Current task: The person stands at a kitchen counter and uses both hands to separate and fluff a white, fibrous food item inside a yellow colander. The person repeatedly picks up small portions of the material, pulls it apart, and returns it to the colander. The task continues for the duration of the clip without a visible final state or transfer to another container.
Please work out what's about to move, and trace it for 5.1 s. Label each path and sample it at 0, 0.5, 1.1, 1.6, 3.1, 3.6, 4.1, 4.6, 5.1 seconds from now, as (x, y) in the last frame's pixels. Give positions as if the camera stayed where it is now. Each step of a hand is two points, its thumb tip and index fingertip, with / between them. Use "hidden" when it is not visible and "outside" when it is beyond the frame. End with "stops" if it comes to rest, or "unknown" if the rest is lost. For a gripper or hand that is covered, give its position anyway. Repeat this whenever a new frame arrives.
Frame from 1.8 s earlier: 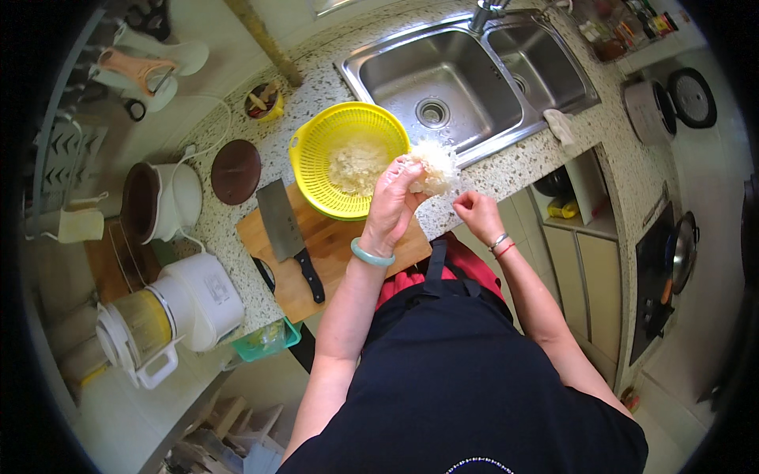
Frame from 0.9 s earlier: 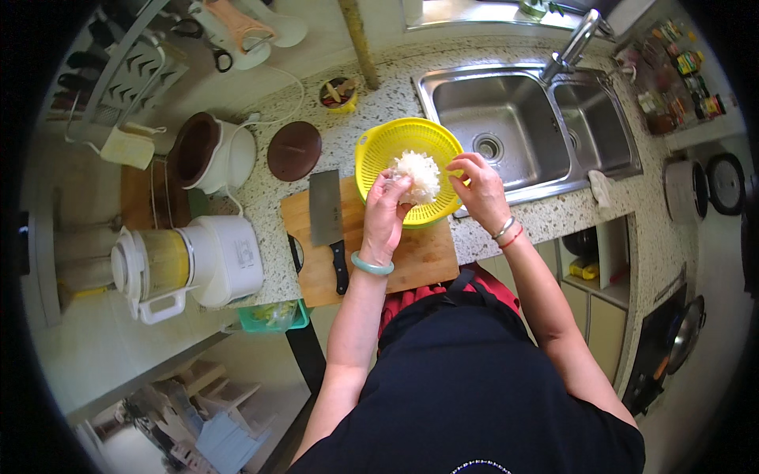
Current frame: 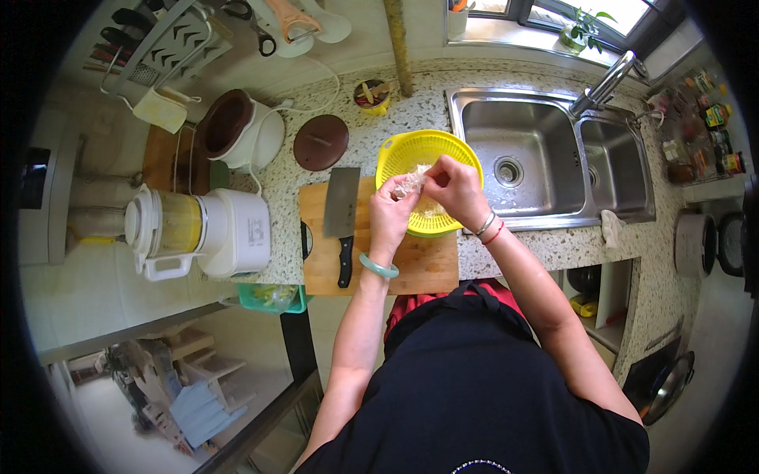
right hand: (428, 179)/(435, 176) (423, 183)/(427, 176) (426, 179)/(429, 177) (425, 177)/(432, 175) (437, 171)/(438, 167) (425, 174)/(434, 172) (439, 167)/(440, 166) (429, 173)/(429, 168) (432, 169)/(431, 168)

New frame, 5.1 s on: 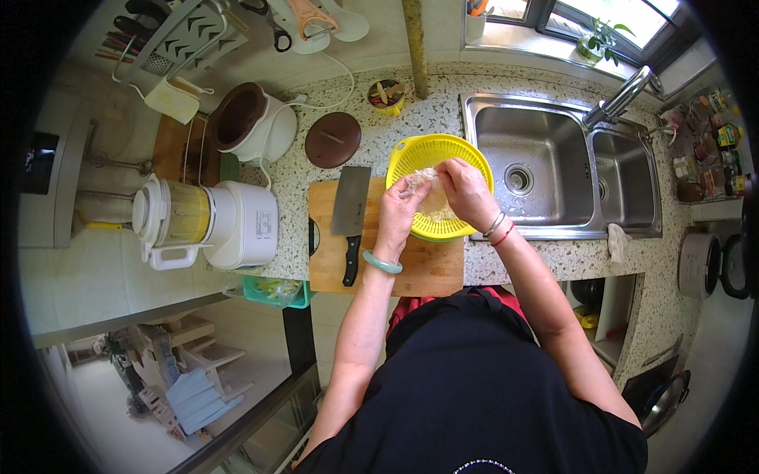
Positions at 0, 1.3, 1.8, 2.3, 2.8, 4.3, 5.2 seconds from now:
right hand: (442, 174)/(442, 172) (440, 189)/(447, 189) (448, 181)/(445, 178) (445, 189)/(448, 186) (445, 182)/(443, 177) (437, 185)/(442, 182) (441, 178)/(444, 173)

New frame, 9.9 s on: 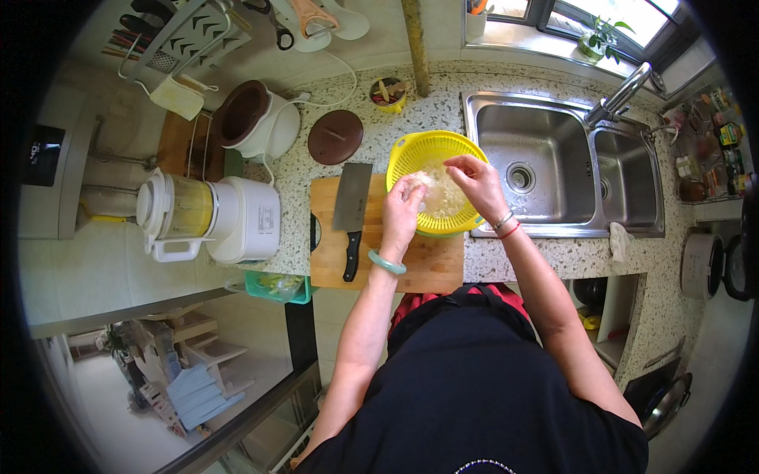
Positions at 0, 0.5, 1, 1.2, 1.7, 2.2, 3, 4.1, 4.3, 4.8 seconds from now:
right hand: (448, 171)/(446, 166) (431, 185)/(441, 182) (443, 179)/(445, 175) (436, 186)/(438, 181) (438, 183)/(445, 182) (435, 183)/(438, 179) (433, 188)/(442, 186) stops

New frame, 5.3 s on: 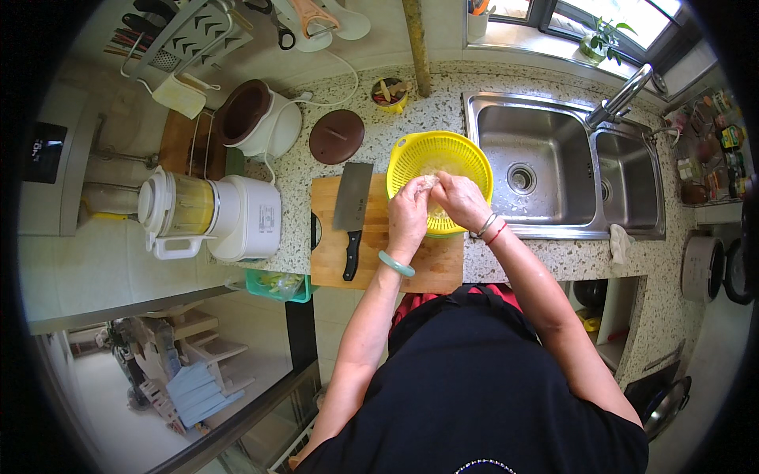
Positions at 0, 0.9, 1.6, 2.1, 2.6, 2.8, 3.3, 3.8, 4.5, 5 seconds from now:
right hand: (435, 186)/(444, 189) (436, 185)/(444, 181) (441, 172)/(444, 167) (432, 181)/(439, 176) (434, 180)/(439, 176) (436, 178)/(440, 176) (439, 173)/(439, 166) (431, 181)/(438, 176) stops

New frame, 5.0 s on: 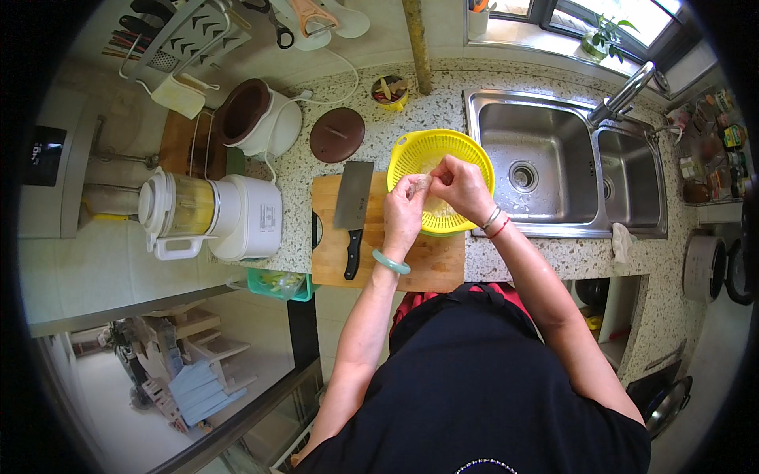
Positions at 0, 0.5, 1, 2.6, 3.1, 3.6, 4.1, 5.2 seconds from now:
left hand: (428, 184)/(427, 179) (406, 181)/(413, 170) (426, 189)/(426, 173) stops
right hand: (434, 180)/(439, 176) (447, 165)/(441, 167) (439, 176)/(434, 170) (444, 174)/(441, 174) (438, 181)/(441, 180) (438, 179)/(439, 178) (441, 182)/(442, 177) (448, 172)/(448, 167)

